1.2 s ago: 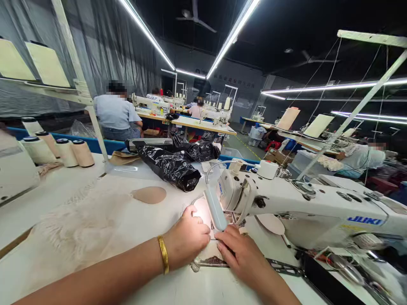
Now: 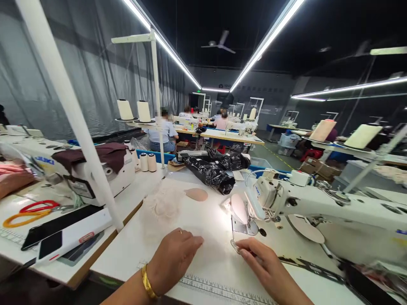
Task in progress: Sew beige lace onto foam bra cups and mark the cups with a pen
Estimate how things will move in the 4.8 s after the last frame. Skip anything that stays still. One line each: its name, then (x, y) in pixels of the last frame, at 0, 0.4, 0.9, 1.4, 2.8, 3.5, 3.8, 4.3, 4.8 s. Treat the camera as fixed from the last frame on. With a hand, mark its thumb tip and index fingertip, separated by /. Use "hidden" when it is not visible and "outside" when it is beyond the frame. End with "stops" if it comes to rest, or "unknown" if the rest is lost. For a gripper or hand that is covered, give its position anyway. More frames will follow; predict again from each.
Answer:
beige lace mesh piece: (162, 208) (226, 283) (225, 272) (224, 264) (221, 283) (222, 210) (236, 217) (242, 224) (243, 220)
left hand: (193, 243)/(202, 245) (226, 262)/(219, 251) (224, 239)/(212, 245) (209, 194)/(208, 189) (237, 291)/(246, 236) (226, 238)/(225, 238) (230, 231)/(231, 238) (239, 233)/(238, 240) (242, 232)/(245, 238)
right hand: (243, 247)/(236, 247) (235, 259)/(234, 253) (237, 247)/(241, 255) (239, 231)/(238, 236) (240, 268)/(228, 251) (242, 231)/(239, 241) (252, 235)/(245, 240) (258, 240)/(248, 242) (259, 239)/(248, 239)

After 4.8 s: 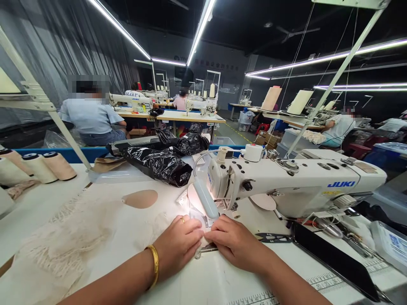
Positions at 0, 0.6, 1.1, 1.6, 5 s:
beige lace mesh piece: (196, 225) (200, 228) (179, 208) (169, 211) (214, 266)
beige foam bra cup: (195, 198) (195, 198) (195, 198) (195, 198) (206, 231)
left hand: (198, 238)/(203, 241) (204, 229)/(208, 229) (204, 224)/(207, 226) (192, 217)/(201, 216) (196, 255)/(193, 259)
right hand: (218, 238)/(206, 243) (219, 228)/(210, 230) (219, 226)/(210, 228) (214, 228)/(209, 231) (221, 225)/(210, 231)

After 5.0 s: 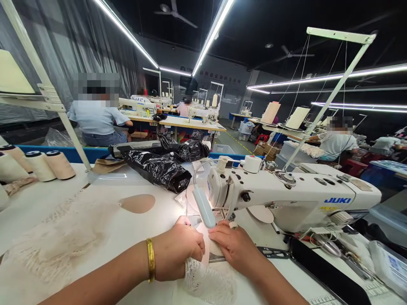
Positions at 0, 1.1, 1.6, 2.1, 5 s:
beige lace mesh piece: (209, 280) (203, 259) (208, 252) (209, 245) (205, 237)
beige foam bra cup: (202, 241) (198, 228) (198, 221) (195, 215) hidden
right hand: (218, 236)/(207, 242) (219, 249)/(209, 260) (226, 236)/(216, 237) (227, 231)/(217, 231) (230, 231)/(218, 227)

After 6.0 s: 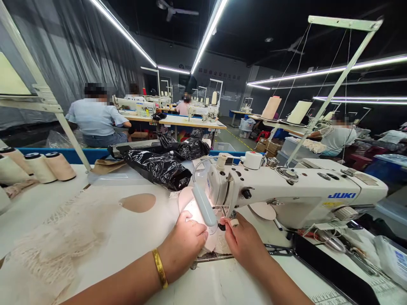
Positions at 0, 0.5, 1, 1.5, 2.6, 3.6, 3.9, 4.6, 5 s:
beige lace mesh piece: (207, 237) (203, 232) (192, 214) (181, 206) hidden hidden hidden hidden outside
beige foam bra cup: (192, 209) (192, 209) (190, 202) (188, 203) hidden hidden hidden hidden outside
left hand: (198, 235)/(201, 243) (197, 246)/(200, 256) unknown
right hand: (231, 226)/(221, 224) (224, 243)/(215, 249) (223, 237)/(210, 237) (222, 236)/(210, 234) (220, 232)/(211, 235) outside unknown

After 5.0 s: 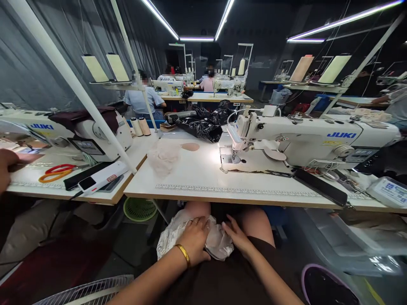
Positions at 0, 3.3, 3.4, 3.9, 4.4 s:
black plastic bag: (202, 129) (197, 161) (198, 160) (196, 144) (192, 114)
left hand: (209, 258)/(213, 222) (187, 129)/(186, 132) (191, 129)/(189, 132) unknown

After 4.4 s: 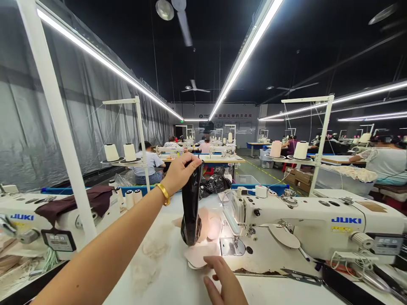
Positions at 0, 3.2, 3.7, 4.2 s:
black plastic bag: (191, 206) outside outside hidden
bunch of beige foam bra cups: (205, 240) (197, 228) stops

